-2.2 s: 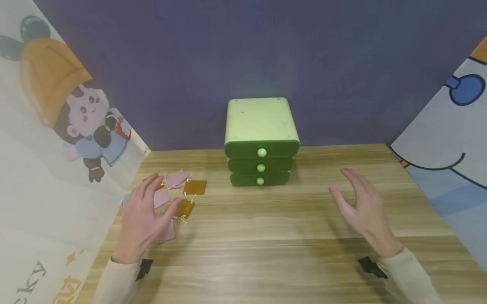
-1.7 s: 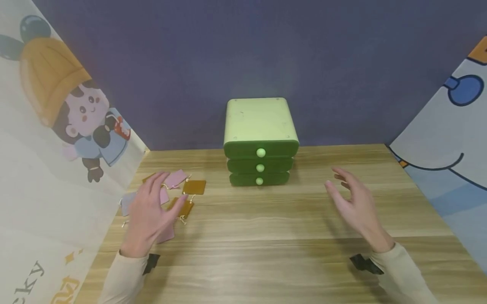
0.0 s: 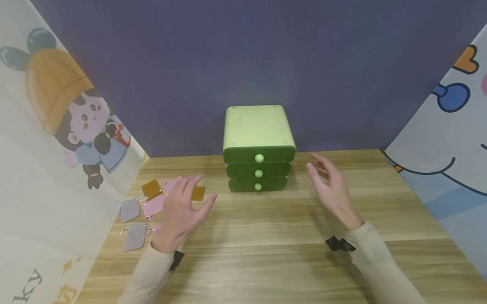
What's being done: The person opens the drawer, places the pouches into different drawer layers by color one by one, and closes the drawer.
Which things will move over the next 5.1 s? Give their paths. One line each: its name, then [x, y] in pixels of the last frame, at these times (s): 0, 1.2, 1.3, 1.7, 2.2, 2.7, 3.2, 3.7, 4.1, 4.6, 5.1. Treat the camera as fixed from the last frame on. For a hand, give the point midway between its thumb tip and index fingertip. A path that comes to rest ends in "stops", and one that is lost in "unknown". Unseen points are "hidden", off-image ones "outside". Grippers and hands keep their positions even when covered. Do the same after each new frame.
left hand: [210, 187] [236, 182] [238, 181] [243, 178] [251, 172] [257, 165] [262, 160] [262, 159] [262, 161] [262, 164] [263, 168]
right hand: [312, 160] [301, 146] [300, 146] [297, 142] [295, 137] stops

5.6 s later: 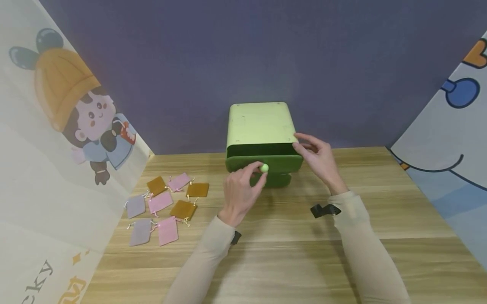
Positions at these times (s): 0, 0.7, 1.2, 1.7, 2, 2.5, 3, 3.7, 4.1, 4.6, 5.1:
dark green drawer with round knob: [264, 163] [265, 169] [267, 174] [266, 178] stops
left hand: [266, 170] [267, 178] [269, 182] [267, 186] [267, 188] [267, 189] [265, 191] [246, 196] [233, 196] [214, 197] [196, 200]

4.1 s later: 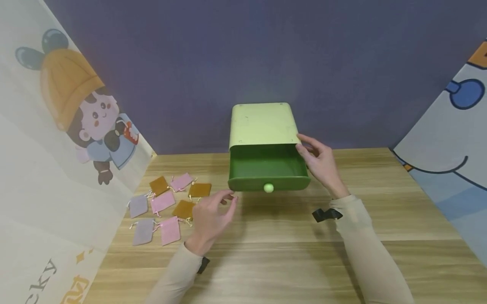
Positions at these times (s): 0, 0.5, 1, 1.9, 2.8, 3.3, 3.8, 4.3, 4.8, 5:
orange-brown drawstring pouch: [185, 210] [185, 210] [185, 210] [188, 209] [191, 207] [191, 203] [190, 198] [189, 194] [190, 190] [191, 187]
left hand: [236, 197] [216, 197] [199, 200] [191, 213] [190, 214] [188, 208] [185, 204] [185, 199] [187, 194] [187, 192]

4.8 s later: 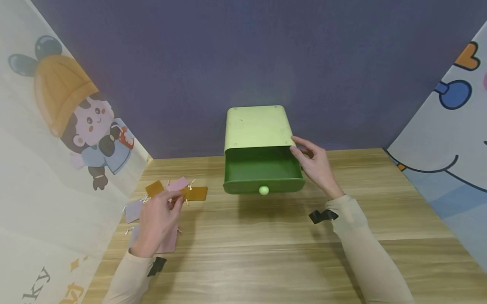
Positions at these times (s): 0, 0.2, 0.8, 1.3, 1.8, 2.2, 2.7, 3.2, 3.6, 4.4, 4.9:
orange-brown drawstring pouch: [184, 193] [185, 190] [187, 185] [190, 183] [193, 177] [197, 171] [206, 164] [224, 158] [233, 157] [249, 157] [257, 160]
left hand: [182, 198] [183, 196] [185, 190] [186, 187] [191, 182] [196, 178] [206, 170] [221, 165] [230, 162] [247, 162] [256, 163]

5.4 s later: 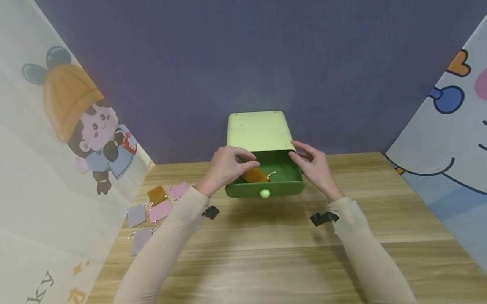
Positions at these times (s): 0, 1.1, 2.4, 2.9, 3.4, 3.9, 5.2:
left hand: [260, 163] [228, 159] [199, 187] [198, 191] [201, 198] [200, 199] [201, 195]

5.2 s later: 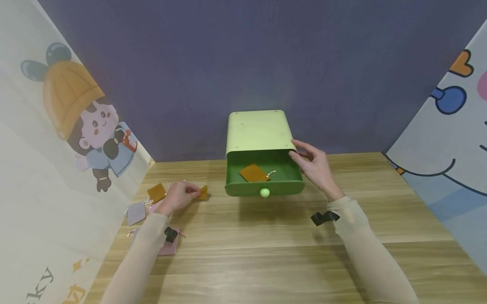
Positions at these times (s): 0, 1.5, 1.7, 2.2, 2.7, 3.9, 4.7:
orange-brown drawstring pouch: [202, 193] [213, 173] [212, 170] [218, 163] [227, 159] [256, 162] [265, 173]
left hand: [201, 194] [211, 175] [210, 173] [216, 166] [225, 162] [255, 162] [261, 167]

